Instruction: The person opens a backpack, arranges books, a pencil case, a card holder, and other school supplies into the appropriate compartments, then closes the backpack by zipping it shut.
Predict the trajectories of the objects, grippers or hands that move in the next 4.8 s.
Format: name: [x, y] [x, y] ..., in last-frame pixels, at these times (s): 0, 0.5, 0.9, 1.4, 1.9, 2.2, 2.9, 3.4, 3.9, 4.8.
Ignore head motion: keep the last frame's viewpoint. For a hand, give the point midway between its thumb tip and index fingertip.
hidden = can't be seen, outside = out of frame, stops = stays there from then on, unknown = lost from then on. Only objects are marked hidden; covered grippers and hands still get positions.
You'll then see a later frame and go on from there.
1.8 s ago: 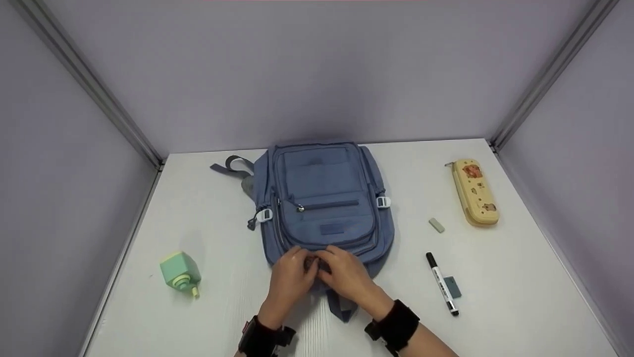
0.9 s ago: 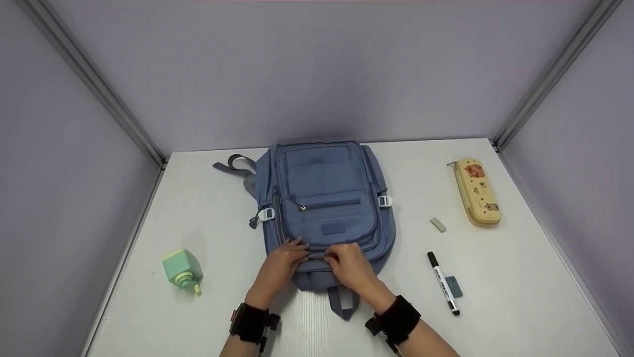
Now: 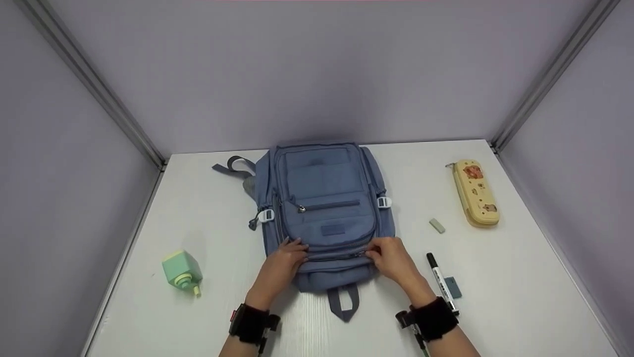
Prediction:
left hand: [306, 258] [332, 255] [332, 250] [329, 252] [329, 255] [328, 253] [326, 248] [325, 247] [323, 238] [308, 240]
right hand: [365, 253] [360, 253] [363, 247] [380, 242] [386, 227] [385, 215] [380, 192] [377, 184] [334, 226] [337, 232]

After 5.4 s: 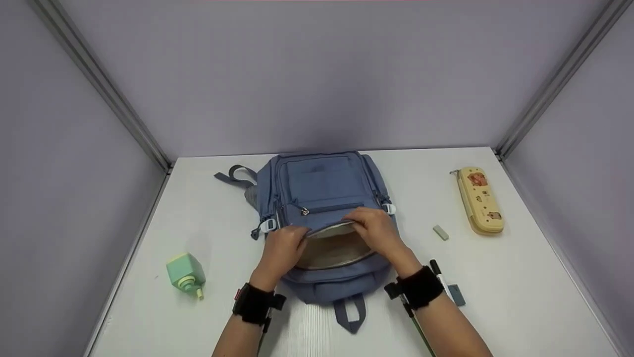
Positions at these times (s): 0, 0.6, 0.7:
left hand: [306, 234] [304, 209] [304, 202]
right hand: [345, 221] [355, 200] [364, 192]

